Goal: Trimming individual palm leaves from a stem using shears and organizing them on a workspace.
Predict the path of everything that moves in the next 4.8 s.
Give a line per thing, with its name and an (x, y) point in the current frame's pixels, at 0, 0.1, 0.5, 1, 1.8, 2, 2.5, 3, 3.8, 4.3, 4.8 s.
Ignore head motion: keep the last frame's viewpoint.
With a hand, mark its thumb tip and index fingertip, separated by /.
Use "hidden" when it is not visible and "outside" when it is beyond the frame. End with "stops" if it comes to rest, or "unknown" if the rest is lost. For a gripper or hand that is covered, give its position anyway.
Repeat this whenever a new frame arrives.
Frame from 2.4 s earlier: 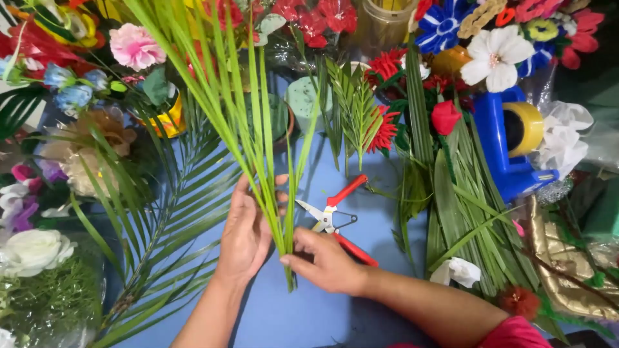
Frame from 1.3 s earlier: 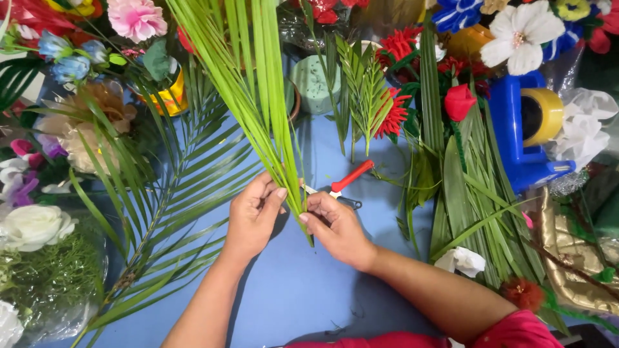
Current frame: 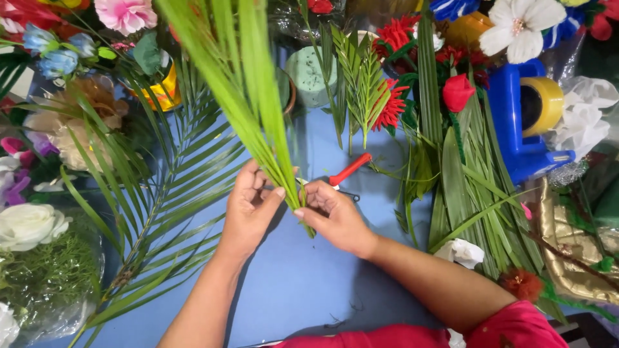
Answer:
light green palm frond: (247, 97) (218, 93) (158, 98) (134, 117) (160, 111) (160, 125) (164, 115) (148, 134) (128, 135) (129, 119) (182, 104)
thin palm leaflet: hidden hidden hidden hidden hidden hidden hidden (367, 125) (455, 113) hidden hidden
left hand: (285, 190)/(269, 149) (275, 184)/(255, 147) (250, 180)/(226, 144) (237, 172)/(213, 141) (267, 189)/(246, 166) (268, 188)/(244, 160) (278, 191)/(251, 154) (259, 184)/(234, 154) (251, 177)/(225, 152) (268, 184)/(253, 162) (292, 188)/(286, 171)
right hand: (296, 213)/(298, 198) (304, 202)/(299, 196) (299, 223)/(294, 204) (301, 215)/(304, 200) (296, 211)/(301, 198) (304, 203)/(304, 199) (305, 203)/(307, 199) (325, 182)/(328, 184) (371, 189)/(371, 194) outside (375, 184)/(366, 166)

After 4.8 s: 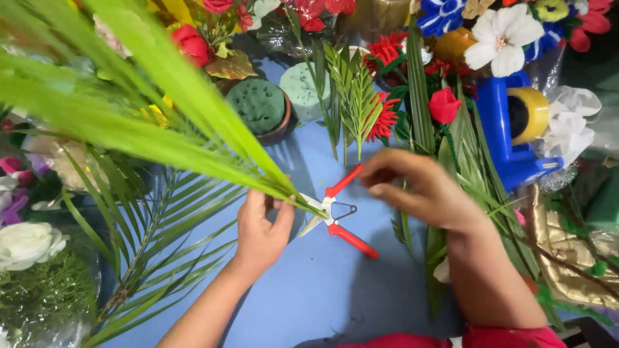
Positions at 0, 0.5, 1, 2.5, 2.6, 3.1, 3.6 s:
light green palm frond: (179, 121) (220, 74) (178, 90) (202, 76) (198, 77) (175, 92) (174, 97)
thin palm leaflet: hidden hidden hidden hidden (285, 125) (280, 100) hidden
left hand: (288, 200)/(282, 183) (290, 173)/(289, 153) (266, 167)/(252, 135) (300, 160)/(303, 157) (302, 159)/(307, 154) (276, 153)/(284, 154) (288, 160)/(293, 163)
right hand: (368, 195)/(360, 177) (322, 212)/(318, 197) (316, 203)/(313, 180) (328, 181)/(328, 176) (332, 177)/(331, 174) (360, 152)/(357, 155) (335, 179)/(336, 171)

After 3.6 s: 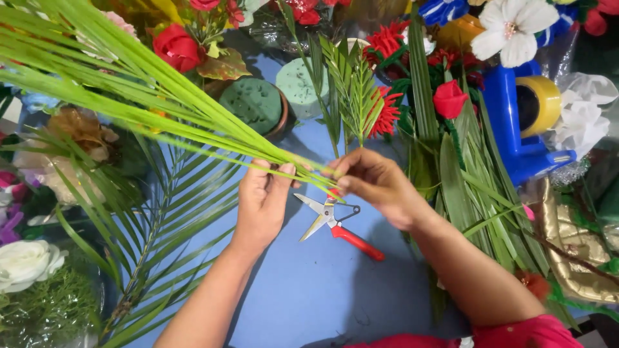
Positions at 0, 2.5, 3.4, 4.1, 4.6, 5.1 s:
light green palm frond: (164, 106) (158, 68) (210, 77) (271, 72) (291, 65) (232, 60)
left hand: (288, 167)/(293, 170) (258, 152)/(275, 148) (295, 175)/(298, 185) (289, 179)/(294, 186) (284, 171)/(281, 181) (272, 162)/(284, 163)
right hand: (338, 183)/(339, 175) outside (303, 169)/(308, 171) (466, 100)/(466, 120) unknown

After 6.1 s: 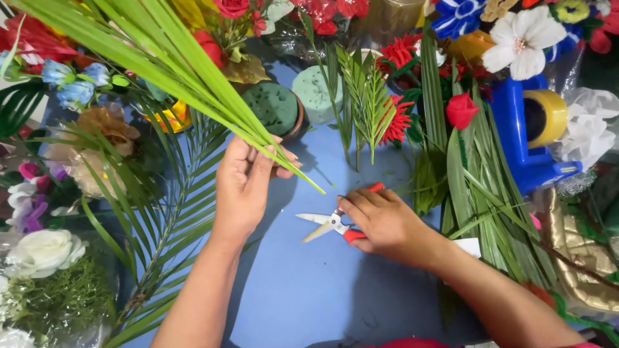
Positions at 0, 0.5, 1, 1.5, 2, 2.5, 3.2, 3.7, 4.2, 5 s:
light green palm frond: (189, 77) (152, 89) (176, 88) (179, 86) (185, 89) (193, 89) (200, 87) (233, 76) (254, 90) (238, 101)
red-handled shears: (340, 223) (360, 202) (343, 209) (345, 208) (347, 208) (345, 211) (347, 215) (348, 207) (356, 205) (348, 213)
left hand: (267, 146)/(278, 141) (251, 147)/(265, 141) (268, 148)/(280, 143) (268, 147)/(281, 143) (272, 148)/(282, 145) (270, 147)/(281, 145) (270, 146)/(282, 143) (285, 154)/(299, 146) (317, 199)/(329, 202) (224, 195)/(270, 164)
right hand: (352, 241)/(340, 199) (351, 221)/(344, 213) (345, 229)/(327, 221) (344, 227)/(329, 222) (343, 227)/(335, 228) (341, 231)/(335, 232) (341, 230)/(336, 231) (349, 217)/(328, 225) (341, 227)/(332, 201) (328, 240)/(324, 213)

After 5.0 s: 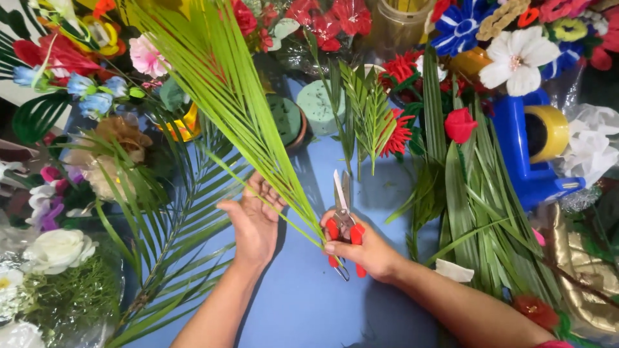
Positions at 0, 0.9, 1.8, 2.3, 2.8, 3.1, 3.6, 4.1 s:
light green palm frond: (242, 111) (245, 110) (269, 114) (297, 114) (296, 118) stops
red-handled shears: (343, 220) (354, 210) (377, 135) (338, 175) (336, 180) (339, 186) (334, 192) (328, 200)
left hand: (225, 199)/(270, 172) (260, 154)/(255, 140) (276, 162)/(277, 150) (296, 175)/(295, 164) (294, 174)/(293, 172) (294, 175)/(292, 173) (290, 173)/(288, 172) (289, 172)/(288, 170)
right hand: (325, 247)/(322, 220) (342, 235)/(332, 208) (363, 153)/(342, 131) (326, 191)/(318, 182) (324, 194)/(321, 194) (321, 190)/(320, 196) (313, 192)/(310, 196) (306, 195)/(300, 198)

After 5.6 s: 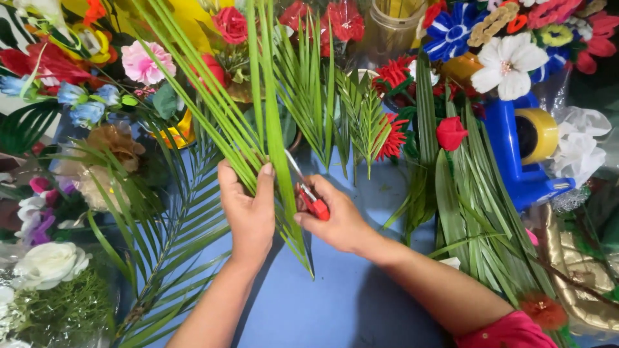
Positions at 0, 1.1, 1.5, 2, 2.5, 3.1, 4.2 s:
light green palm frond: (251, 140) (247, 131) (258, 129) (258, 128) (257, 132) (252, 133) (265, 135)
red-handled shears: (309, 196) (320, 187) (318, 184) (319, 185) stops
left hand: (264, 167)/(254, 158) (271, 169)/(258, 149) (277, 172)/(267, 155) (275, 174)/(266, 159) (274, 173)/(267, 158) (273, 171)/(265, 155) (283, 178)/(277, 161)
right hand: (296, 218)/(297, 189) (305, 202)/(305, 184) (305, 200)/(305, 187) (305, 200)/(305, 190) (305, 200)/(308, 198) (305, 197)/(308, 194) (308, 198)/(313, 197)

